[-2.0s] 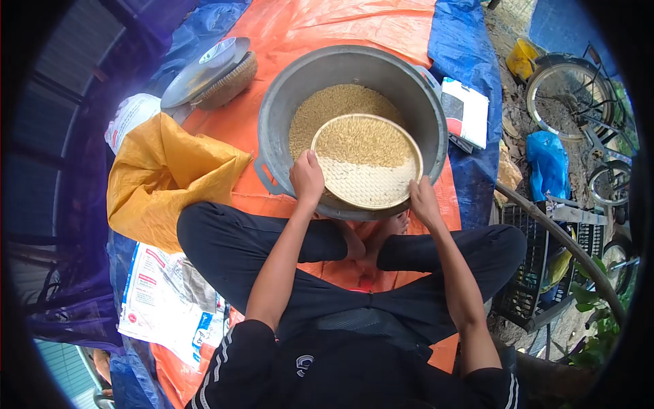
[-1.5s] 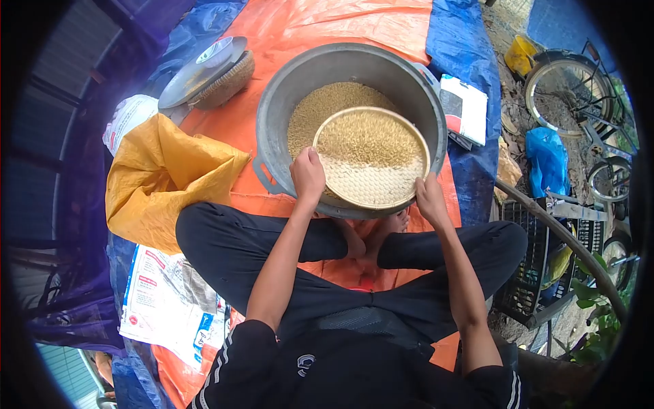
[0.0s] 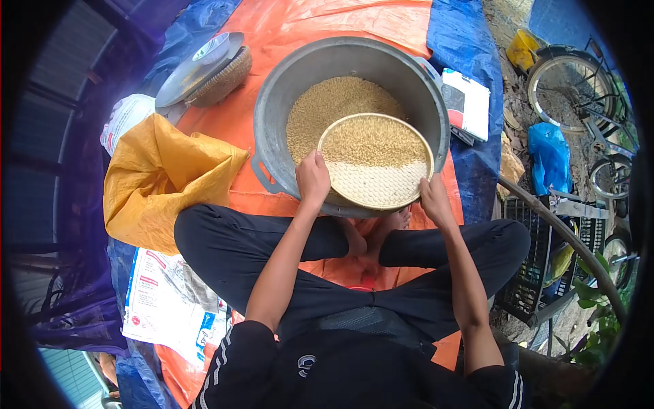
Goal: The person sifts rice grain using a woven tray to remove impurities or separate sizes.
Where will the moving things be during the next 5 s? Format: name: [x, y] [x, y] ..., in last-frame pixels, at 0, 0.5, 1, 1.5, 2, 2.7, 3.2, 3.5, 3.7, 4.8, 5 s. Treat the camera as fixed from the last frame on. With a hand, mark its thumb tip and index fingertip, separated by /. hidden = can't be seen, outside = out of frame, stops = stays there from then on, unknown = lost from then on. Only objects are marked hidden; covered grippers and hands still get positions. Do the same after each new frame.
round woven bamboo tray: [375, 162] [375, 161] [376, 157] [375, 156] [378, 158] [375, 152] [374, 143] [373, 159] [379, 146] [383, 138] [377, 152]
right hand: [421, 179]/[426, 183] [422, 178]/[428, 181] [424, 175]/[430, 176] [422, 174]/[428, 175] [426, 174]/[432, 173] [422, 176]/[426, 178] [422, 173]/[427, 175] [421, 176]/[426, 181] [426, 173]/[430, 178] [429, 170]/[434, 172] [424, 175]/[428, 175]

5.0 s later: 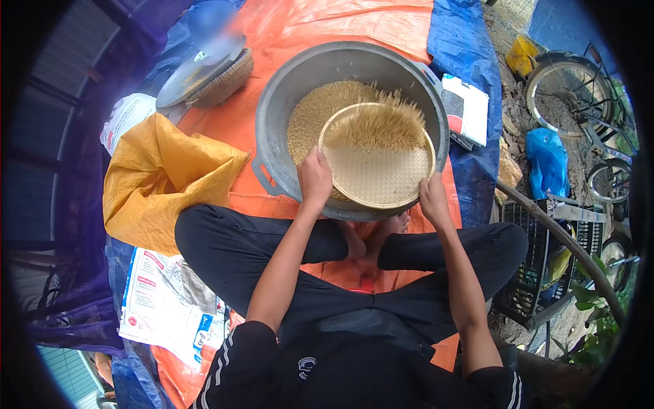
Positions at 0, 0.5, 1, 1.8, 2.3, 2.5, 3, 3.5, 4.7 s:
round woven bamboo tray: [377, 156] [379, 154] [377, 154] [372, 159] [373, 164] [380, 138] [380, 140] [382, 139] [378, 161]
left hand: [320, 148]/[321, 155] [320, 149]/[322, 151] [322, 149]/[322, 157] [314, 144]/[316, 153] [317, 148]/[317, 157] [313, 140]/[317, 146] [312, 140]/[315, 138] [314, 141]/[318, 142] [320, 146]/[320, 149]
right hand: [424, 179]/[427, 180] [424, 178]/[430, 179] [424, 174]/[426, 169] [421, 173]/[422, 173] [422, 178]/[423, 179] [432, 171]/[430, 168] [432, 170]/[432, 161] [434, 170]/[435, 162] [424, 181]/[423, 179]

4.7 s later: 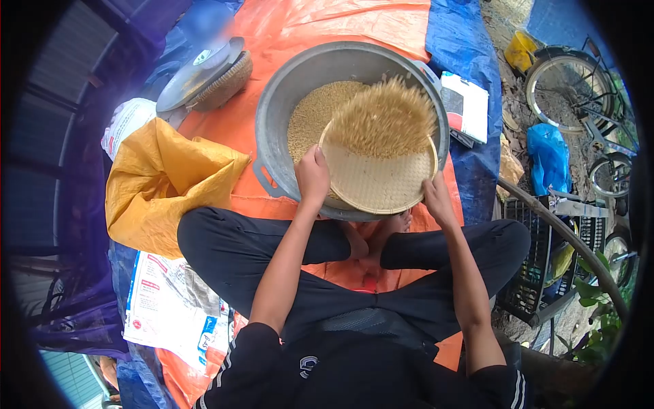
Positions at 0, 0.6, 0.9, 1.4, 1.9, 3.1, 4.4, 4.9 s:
round woven bamboo tray: [378, 161] [380, 159] [379, 156] [381, 158] [378, 158] [375, 163] [374, 147] [380, 154]

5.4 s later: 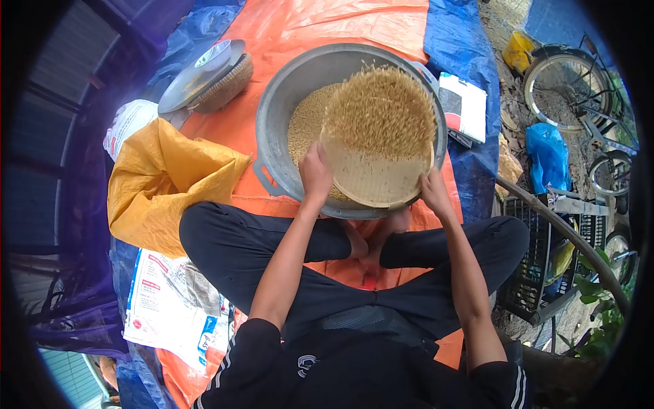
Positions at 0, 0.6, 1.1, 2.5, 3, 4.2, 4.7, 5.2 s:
round woven bamboo tray: [376, 152] [379, 158] [375, 143] [378, 146] [377, 146] [366, 150] [373, 135] [376, 134]
left hand: [321, 143]/[322, 153] [323, 151]/[325, 158] [313, 139]/[316, 141] [317, 142]/[320, 146] [316, 144]/[319, 150] [310, 148]/[313, 156] [309, 143]/[314, 144] [312, 140]/[315, 140]

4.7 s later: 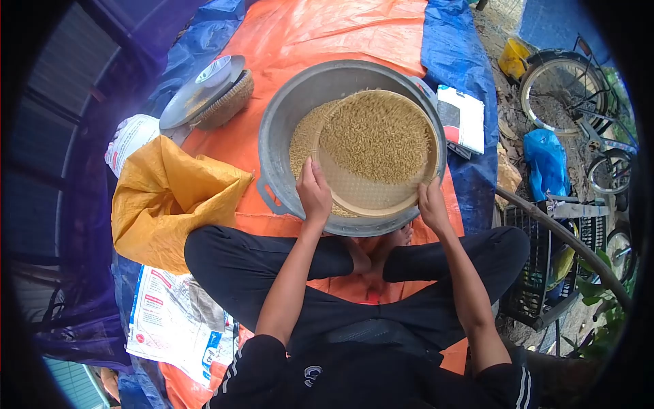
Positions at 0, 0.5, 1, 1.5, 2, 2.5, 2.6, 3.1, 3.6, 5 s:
round woven bamboo tray: [375, 153] [378, 153] [374, 172] [373, 152] [378, 152] [374, 172] [370, 174] [376, 153] [381, 155] [381, 159]
left hand: [313, 163]/[317, 164] [316, 161]/[318, 159] [319, 166]/[321, 172] [314, 161]/[313, 158] [314, 160]/[316, 161] [321, 166]/[325, 170] [314, 169]/[317, 179] [316, 165]/[319, 165] [319, 160]/[323, 162] [321, 163]/[326, 167]

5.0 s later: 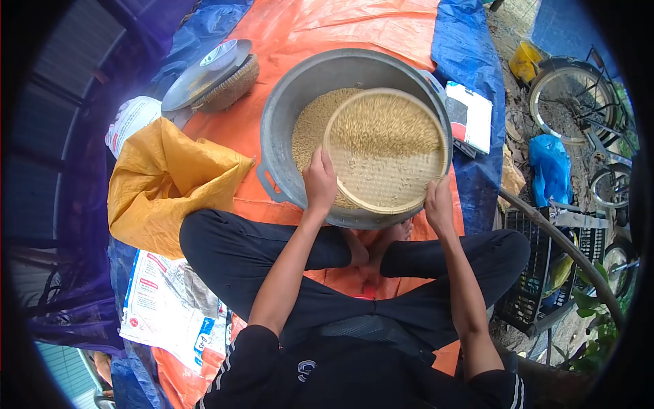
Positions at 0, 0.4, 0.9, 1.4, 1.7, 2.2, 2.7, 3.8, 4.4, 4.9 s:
round woven bamboo tray: [385, 151] [382, 163] [383, 168] [381, 167] [383, 158] [383, 163] [384, 152] [377, 163] [384, 145] [385, 145]
left hand: [324, 151]/[329, 155] [326, 156]/[327, 162] [327, 157]/[329, 160] [327, 156]/[327, 160] [324, 148]/[323, 143] [326, 151]/[328, 153] [323, 148]/[327, 153] [322, 157]/[324, 165] [324, 151]/[327, 152] [324, 149]/[327, 153]

